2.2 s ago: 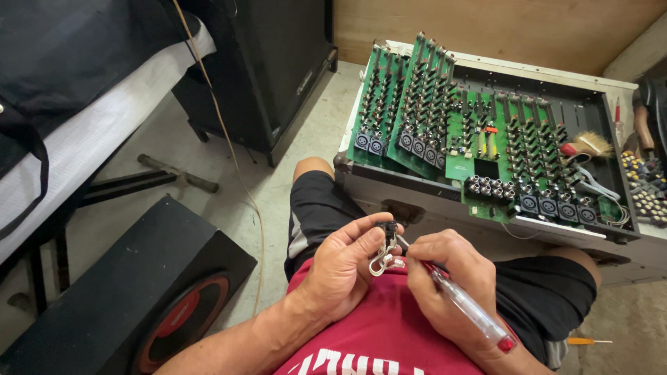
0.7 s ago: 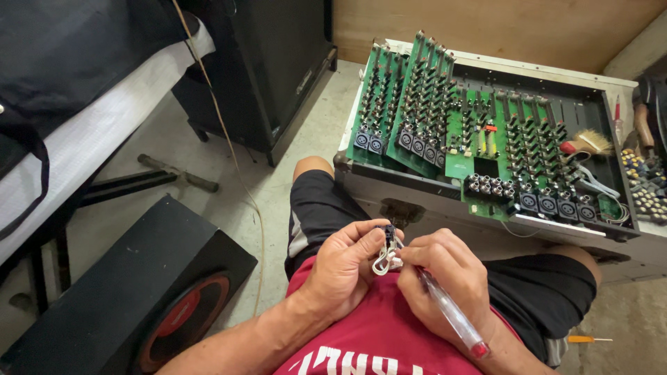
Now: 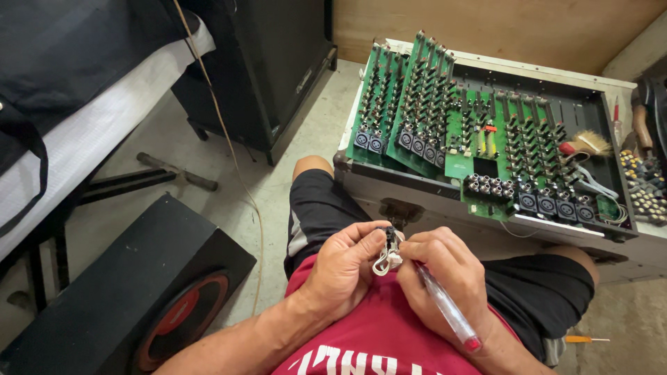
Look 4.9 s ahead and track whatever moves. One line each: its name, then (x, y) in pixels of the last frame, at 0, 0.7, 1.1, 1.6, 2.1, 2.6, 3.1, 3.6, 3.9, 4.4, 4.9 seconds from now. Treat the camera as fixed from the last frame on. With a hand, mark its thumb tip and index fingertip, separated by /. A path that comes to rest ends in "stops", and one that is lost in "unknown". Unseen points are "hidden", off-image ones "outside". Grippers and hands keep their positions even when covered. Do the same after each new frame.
clear and red tester screwdriver: (439, 295) (484, 266) (488, 230) (473, 221) (468, 222) (470, 222) (466, 221) (464, 220) (465, 218) (465, 220) (470, 221)
left hand: (377, 232)/(387, 225) (368, 224)/(385, 215) (375, 234)/(395, 227) (367, 227)/(395, 235) (366, 224)/(397, 240) stops
right hand: (406, 257)/(408, 249) (434, 241)/(432, 226) (437, 235)/(427, 229) (428, 241)/(416, 236) (424, 242)/(414, 235) (424, 241)/(413, 237) (419, 241)/(409, 242) (420, 243)/(411, 241) (425, 241)/(415, 240) (422, 243)/(412, 240) (428, 243)/(417, 241)

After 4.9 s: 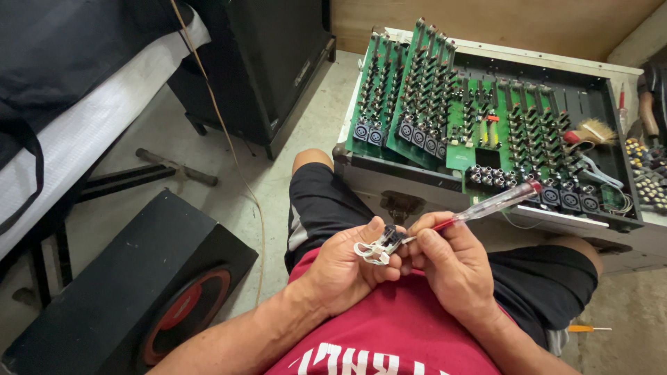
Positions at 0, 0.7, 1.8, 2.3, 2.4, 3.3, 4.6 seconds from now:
right hand: (429, 236)/(418, 234) (423, 238)/(413, 233) (430, 236)/(420, 232) (426, 237)/(418, 231) (424, 238)/(416, 233) (436, 229)/(430, 227) (420, 237)/(410, 231)

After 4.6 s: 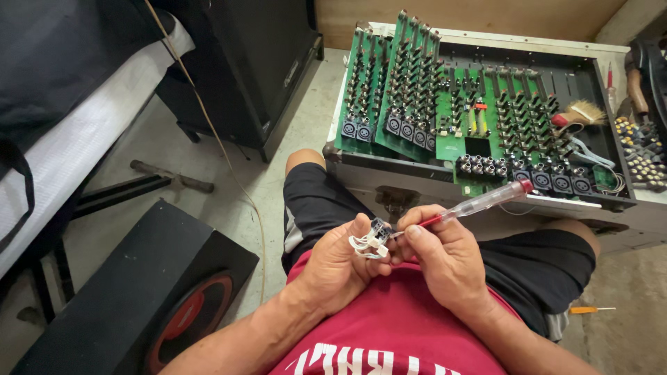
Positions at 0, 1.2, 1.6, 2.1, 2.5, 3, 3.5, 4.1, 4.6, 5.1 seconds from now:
small black switch with white wires: (372, 237) (372, 234) (374, 237) (377, 240) (386, 247) (388, 244) stops
clear and red tester screwdriver: (462, 210) (478, 206) (482, 248) (483, 251) (481, 255) (474, 249) (468, 243) (474, 243) (469, 250) (480, 233)
left hand: (355, 216)/(388, 233) (355, 212)/(381, 230) (360, 211)/(383, 223) (363, 220)/(387, 222) (371, 227)/(388, 214) (374, 226)/(392, 214) (373, 226)/(387, 215) (373, 224)/(390, 217) (374, 227)/(387, 212) (371, 222)/(383, 212)
right hand: (416, 230)/(406, 225) (428, 224)/(422, 218) (428, 236)/(422, 224) (425, 232)/(428, 223) (424, 233)/(427, 223) (425, 234)/(425, 225) (419, 232)/(423, 230) (424, 232)/(427, 224) (420, 239)/(423, 232) (442, 228)/(440, 221)

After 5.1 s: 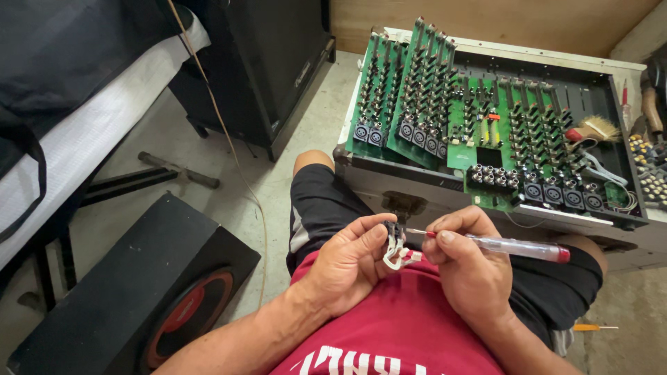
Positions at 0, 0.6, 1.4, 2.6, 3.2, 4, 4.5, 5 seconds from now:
clear and red tester screwdriver: (487, 244) (483, 254) (467, 262) (466, 267) (471, 264) (484, 253) (476, 252) (481, 241)
left hand: (377, 226)/(390, 217) (377, 226)/(394, 217) (379, 228)/(396, 220) (377, 225)/(399, 228) (378, 224)/(400, 227) (375, 222)/(394, 220) (377, 224)/(397, 223) (371, 219)/(392, 246)
right hand: (448, 237)/(447, 230) (428, 245)/(432, 239) (409, 250)/(413, 244) (410, 250)/(416, 246) (414, 251)/(419, 245) (432, 236)/(429, 226) (420, 243)/(420, 234) (429, 240)/(428, 234)

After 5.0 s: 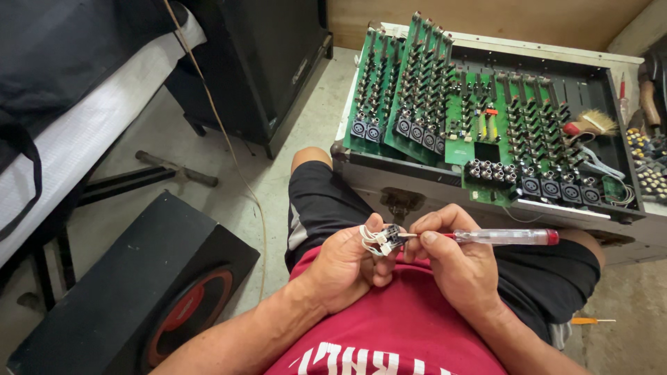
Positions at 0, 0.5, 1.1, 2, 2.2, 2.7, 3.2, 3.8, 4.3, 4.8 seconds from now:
left hand: (369, 215)/(390, 242) (376, 218)/(398, 244) (378, 220)/(399, 248) (375, 220)/(397, 249) (378, 219)/(397, 248) (377, 218)/(394, 244) (378, 217)/(398, 247) (380, 222)/(398, 245) stops
right hand: (427, 235)/(426, 230) (428, 236)/(427, 232) (415, 242)/(417, 240) (415, 245)/(417, 243) (423, 240)/(426, 240) (427, 241)/(431, 239) (420, 242)/(421, 238) (426, 240)/(429, 240) (428, 241)/(427, 238) (421, 244)/(421, 242)

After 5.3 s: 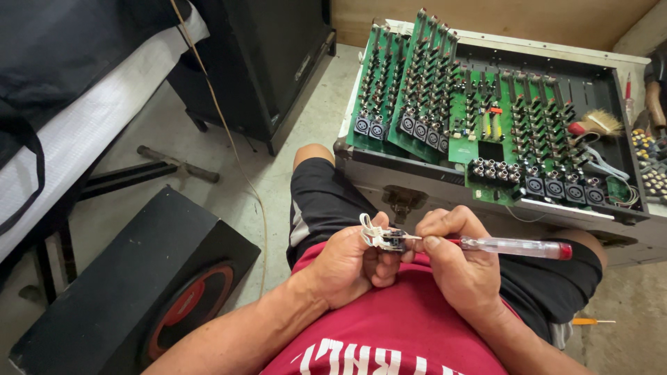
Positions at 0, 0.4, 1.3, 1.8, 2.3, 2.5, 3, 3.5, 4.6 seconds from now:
clear and red tester screwdriver: (488, 244) (488, 244) (487, 252) (477, 252) (474, 249) (471, 247) (494, 246) (494, 252) (489, 244)
right hand: (430, 239)/(432, 235) (432, 241)/(433, 239) (424, 242)/(428, 240) (419, 245)/(418, 241) (414, 243)/(417, 239) (414, 244)/(415, 239) (440, 242)/(434, 234) (427, 243)/(431, 239) (427, 239)/(428, 239)

